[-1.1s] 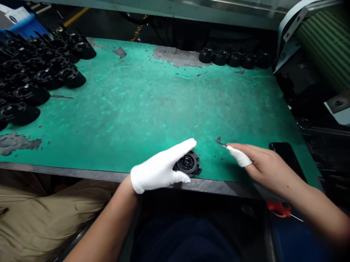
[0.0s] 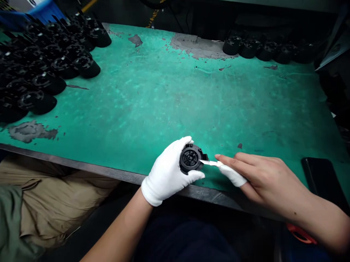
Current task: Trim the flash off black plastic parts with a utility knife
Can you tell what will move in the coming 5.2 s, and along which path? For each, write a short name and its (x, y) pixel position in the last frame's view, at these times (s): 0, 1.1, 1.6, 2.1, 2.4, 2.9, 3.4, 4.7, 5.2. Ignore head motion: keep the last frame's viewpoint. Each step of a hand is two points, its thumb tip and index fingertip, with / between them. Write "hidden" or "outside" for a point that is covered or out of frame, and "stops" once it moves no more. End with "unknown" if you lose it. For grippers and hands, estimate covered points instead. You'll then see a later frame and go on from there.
round black plastic part: (191, 158) (203, 168) (197, 169) (204, 172) (204, 171) (200, 178) (196, 186) (201, 172) (200, 172)
slim utility knife: (215, 164) (220, 169) (217, 171) (226, 171) (221, 169) (226, 170) (230, 171) (217, 165) (219, 158)
left hand: (204, 176)/(190, 140) (219, 182)/(206, 143) (226, 191)/(205, 146) (222, 188)/(202, 146) (223, 189)/(203, 145) unknown
right hand: (236, 174)/(217, 159) (238, 179)/(221, 166) (240, 187)/(222, 172) (240, 186)/(226, 169) (237, 177)/(220, 167) unknown

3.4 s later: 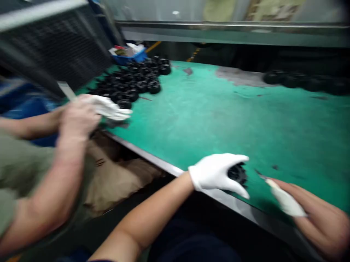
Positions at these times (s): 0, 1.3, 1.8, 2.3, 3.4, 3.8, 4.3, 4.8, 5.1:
round black plastic part: (237, 175) (240, 169) (239, 169) (240, 169) (239, 170) (241, 170) (243, 169) (243, 170) (244, 172)
slim utility knife: (268, 180) (253, 174) (255, 168) (253, 182) (258, 174) (258, 171) (260, 173) (258, 184) (263, 179)
left hand: (255, 201)/(254, 159) (261, 188)/(243, 149) (260, 189)/(240, 149) (263, 190)/(241, 150) (257, 191)/(241, 151) (259, 190)/(243, 151) (263, 192)/(246, 151) (263, 190)/(247, 152) (264, 193)/(241, 155)
right hand: (292, 207)/(268, 184) (269, 185)/(253, 173) (274, 183)/(257, 168) (262, 194)/(250, 190) (284, 188)/(257, 172) (283, 181)/(257, 166) (282, 187)/(257, 171) (277, 203)/(257, 183) (269, 194)/(253, 175)

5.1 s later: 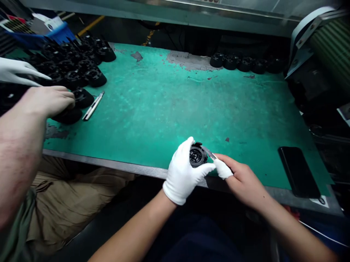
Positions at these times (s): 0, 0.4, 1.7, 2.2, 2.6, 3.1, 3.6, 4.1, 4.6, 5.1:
round black plastic part: (197, 156) (202, 159) (202, 154) (203, 155) (203, 158) (204, 159) (204, 161) (204, 161) (206, 161) (209, 162)
slim utility knife: (213, 156) (219, 160) (217, 149) (219, 161) (225, 170) (218, 171) (216, 165) (217, 163) (225, 178) (227, 174)
left hand: (214, 169)/(193, 141) (213, 179)/(194, 143) (219, 194)/(198, 163) (214, 171)/(204, 139) (222, 178)/(201, 147) (224, 178)/(201, 149) (222, 175)/(206, 153) (220, 172)/(202, 150) (226, 174)/(204, 154) (225, 171)/(205, 154)
right hand: (219, 168)/(206, 156) (232, 169)/(216, 155) (222, 165)/(213, 148) (235, 177)/(219, 159) (237, 187)/(221, 170) (230, 188)/(216, 171) (229, 173)/(218, 162) (232, 172)/(220, 159) (235, 183)/(224, 171) (236, 182)/(227, 170)

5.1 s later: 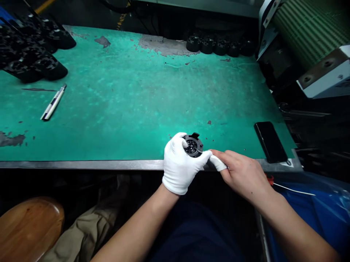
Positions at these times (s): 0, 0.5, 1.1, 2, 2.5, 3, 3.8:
round black plastic part: (192, 146) (186, 144) (184, 143) (188, 146) (189, 145) (189, 145) (184, 143)
slim utility knife: (210, 155) (208, 147) (203, 145) (202, 154) (200, 153) (200, 154) (209, 152)
left hand: (207, 152)/(187, 139) (198, 155)/(188, 139) (196, 157)/(187, 139) (206, 158)/(188, 142) (207, 158)/(188, 143) (207, 158)/(189, 142) (188, 149)/(183, 119)
right hand: (218, 160)/(209, 151) (221, 153)/(210, 146) (217, 149)/(205, 144) (218, 162)/(201, 156) (216, 160)/(200, 154) (216, 161)/(200, 154) (228, 158)/(208, 155)

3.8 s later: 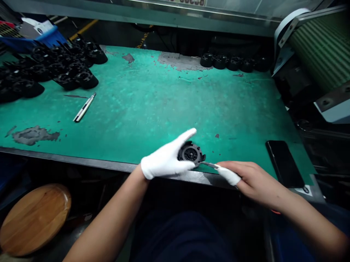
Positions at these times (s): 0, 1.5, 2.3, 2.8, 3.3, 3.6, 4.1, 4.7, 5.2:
round black plastic part: (191, 154) (187, 158) (188, 159) (187, 159) (186, 158) (188, 159) (188, 159) (186, 161) (184, 164)
slim utility knife: (215, 167) (203, 164) (200, 159) (211, 163) (201, 168) (200, 168) (198, 167) (174, 215) (198, 215)
left hand: (194, 161)/(192, 132) (199, 167)/(182, 141) (198, 163)/(182, 143) (198, 170)/(186, 143) (198, 171)/(191, 142) (196, 175)/(195, 143) (197, 177)/(197, 144) (195, 171)/(180, 145) (197, 172)/(178, 149)
right hand: (235, 175)/(214, 169) (217, 170)/(205, 160) (212, 167)/(203, 158) (215, 171)/(209, 166) (216, 176)/(201, 169) (214, 176)/(200, 171) (211, 172)/(204, 175) (181, 221)/(179, 217) (208, 195)/(197, 211)

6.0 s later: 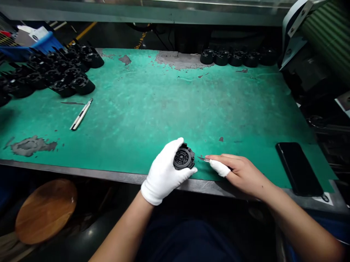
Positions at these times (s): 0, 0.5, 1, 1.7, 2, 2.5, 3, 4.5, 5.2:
round black plastic part: (183, 158) (183, 156) (182, 156) (180, 154) (194, 192) (190, 191) (192, 188) (185, 197) (181, 191)
slim utility knife: (208, 161) (203, 158) (203, 153) (216, 148) (220, 202) (205, 200) (201, 194) (200, 203) (194, 194)
left hand: (197, 170)/(184, 140) (191, 167)/(185, 140) (191, 167)/(185, 140) (190, 165)/(183, 137) (185, 184)/(190, 164) (191, 190)/(190, 180) (192, 192)/(190, 181) (188, 197)/(189, 184) (186, 196)/(190, 190)
right hand: (217, 167)/(205, 161) (213, 160)/(203, 155) (215, 156)/(204, 151) (207, 157)/(199, 143) (197, 211)/(191, 184) (213, 208)/(199, 204) (205, 196)/(197, 202) (206, 207)/(190, 204) (198, 197)/(187, 197)

